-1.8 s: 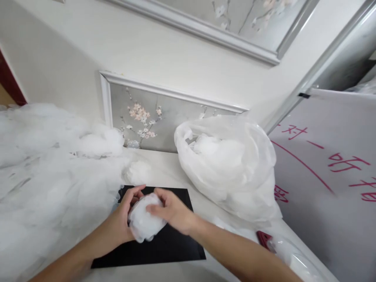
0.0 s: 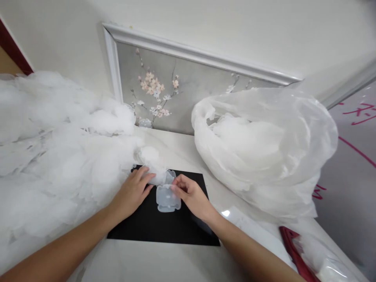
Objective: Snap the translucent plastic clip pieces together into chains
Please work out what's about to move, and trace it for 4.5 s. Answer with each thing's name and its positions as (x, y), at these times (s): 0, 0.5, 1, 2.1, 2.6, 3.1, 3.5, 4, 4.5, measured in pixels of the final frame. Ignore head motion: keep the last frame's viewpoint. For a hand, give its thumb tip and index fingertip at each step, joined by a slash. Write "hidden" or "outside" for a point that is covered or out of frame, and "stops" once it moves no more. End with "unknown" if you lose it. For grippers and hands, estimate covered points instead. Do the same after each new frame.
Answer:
translucent plastic clip piece: (168, 198) (175, 196) (175, 197) (174, 198) (174, 198) (174, 196) (176, 193) (179, 223) (179, 223)
translucent plastic clip piece: hidden hidden (153, 177) (150, 195) (150, 195) (150, 194) (151, 193) (145, 245) (145, 245)
left hand: (150, 183)/(154, 177) (153, 181)/(154, 181) (149, 179)/(153, 169) (151, 177)/(157, 181) (151, 177)/(157, 181) (150, 179)/(156, 179) (149, 175)/(159, 181) (150, 181)/(152, 177) (150, 184)/(148, 186)
right hand: (171, 185)/(174, 189) (181, 183)/(178, 188) (183, 181)/(178, 188) (183, 185)/(177, 187) (181, 186)/(176, 186) (181, 190)/(177, 185) (185, 185)/(180, 188) (175, 187)/(168, 183) (183, 186)/(178, 187)

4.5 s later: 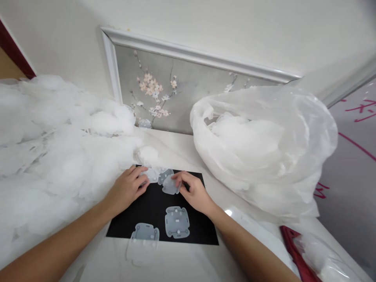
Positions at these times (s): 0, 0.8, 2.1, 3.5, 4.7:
translucent plastic clip piece: (171, 185) (171, 189) (172, 192) (179, 224) (181, 230)
translucent plastic clip piece: (149, 175) (143, 188) (149, 188) (144, 245) (143, 248)
translucent plastic clip piece: hidden hidden hidden (167, 177) (172, 186)
left hand: (149, 184)/(147, 186) (146, 170)/(146, 178) (134, 198)/(155, 173) (150, 242)/(158, 235) (142, 182)/(151, 181)
right hand: (181, 186)/(177, 186) (179, 177)/(179, 177) (179, 188)/(175, 185) (169, 221)/(170, 214) (177, 174)/(173, 177)

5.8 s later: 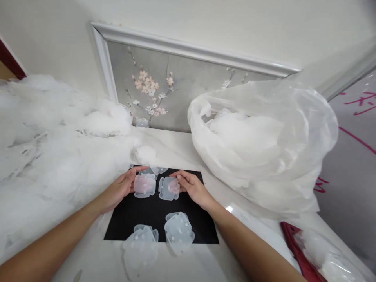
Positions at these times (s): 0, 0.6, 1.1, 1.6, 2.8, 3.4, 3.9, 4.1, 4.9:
translucent plastic clip piece: (169, 188) (169, 187) (169, 187) (168, 184) (176, 228) stops
translucent plastic clip piece: (145, 185) (145, 185) (145, 185) (147, 185) (140, 245) (141, 250) stops
translucent plastic clip piece: hidden hidden hidden hidden (159, 169) (159, 170) (167, 186) (168, 187) (168, 183)
translucent plastic clip piece: hidden hidden hidden hidden (146, 177) (146, 177) (147, 183) (146, 185) (143, 186)
left hand: (138, 169)/(147, 168) (136, 167)/(149, 170) (137, 168)/(149, 172) (136, 195)/(152, 175) (147, 232)/(159, 225) (142, 185)/(145, 175) (139, 190)/(146, 192) (135, 191)/(147, 186) (140, 171)/(146, 174)
right hand: (176, 175)/(170, 178) (178, 172)/(170, 176) (178, 173)/(169, 179) (179, 190)/(167, 176) (172, 220)/(170, 217) (162, 187)/(156, 176) (170, 198)/(174, 190) (170, 198)/(171, 184) (178, 167)/(167, 177)

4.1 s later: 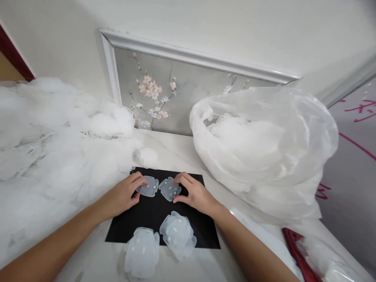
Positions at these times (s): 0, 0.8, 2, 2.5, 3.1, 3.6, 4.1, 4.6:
translucent plastic clip piece: (170, 189) (170, 185) (169, 190) (179, 235) stops
translucent plastic clip piece: (148, 186) (146, 188) (146, 189) (142, 253) stops
small stack of translucent plastic clips: (147, 157) (147, 157) (147, 157) (147, 157) (140, 158) (155, 181) (160, 180) hidden
translucent plastic clip piece: hidden hidden hidden hidden hidden hidden (153, 181) (145, 190)
left hand: (137, 193)/(149, 188) (143, 172)/(149, 176) (141, 169)/(150, 177) (135, 267)/(154, 272) (136, 169)/(134, 181) (150, 193)/(155, 186) (150, 190)/(151, 195) (144, 173)/(144, 180)
right hand: (172, 200)/(173, 186) (181, 170)/(169, 179) (178, 176)/(169, 186) (193, 232)/(183, 235) (147, 159)/(140, 152) (163, 191)/(158, 189) (182, 178)/(184, 179) (180, 176)/(178, 176)

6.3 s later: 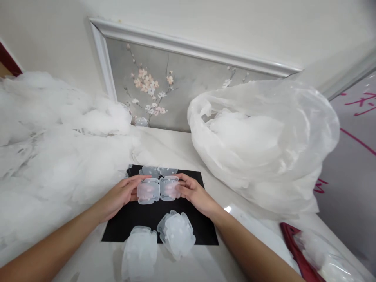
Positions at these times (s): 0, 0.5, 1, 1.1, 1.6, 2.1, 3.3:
translucent plastic clip piece: (170, 188) (169, 188) (173, 196) (172, 196) (173, 196) (172, 196) (159, 215)
translucent plastic clip piece: (148, 190) (149, 191) (146, 201) (146, 203) (146, 203) (146, 204) (150, 210)
left hand: (145, 176)/(152, 179) (149, 185)/(150, 175) (142, 205)/(155, 190) (140, 208)/(155, 180) (140, 215)/(154, 185) (135, 214)/(155, 196) (153, 212)/(160, 182)
right hand: (174, 186)/(170, 179) (172, 195)/(170, 179) (176, 195)/(170, 185) (175, 195)/(169, 182) (176, 195)/(171, 185) (179, 195)/(173, 191) (166, 206)/(167, 219)

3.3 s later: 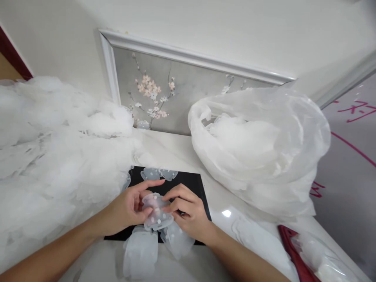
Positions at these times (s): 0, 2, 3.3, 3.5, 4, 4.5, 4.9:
translucent plastic clip piece: (161, 214) (178, 232) stops
translucent plastic clip piece: (153, 209) (143, 249) stops
translucent plastic clip piece: (169, 174) (169, 174) (169, 181) (171, 181) (171, 180) (176, 174) (173, 184)
translucent plastic clip piece: (150, 174) (150, 174) (151, 174) (144, 181) (148, 179) (138, 165) (147, 183)
left hand: (155, 211)/(163, 182) (113, 212)/(115, 214) (145, 179)/(150, 179) (147, 180)/(146, 172) (147, 183)/(151, 177) (138, 176)/(137, 156) (145, 186)/(151, 170)
right hand: (168, 205)/(169, 217) (202, 196)/(188, 197) (180, 187)/(172, 189) (183, 185)/(176, 188) (178, 184)/(173, 185) (181, 176)/(181, 178) (179, 183)/(175, 179)

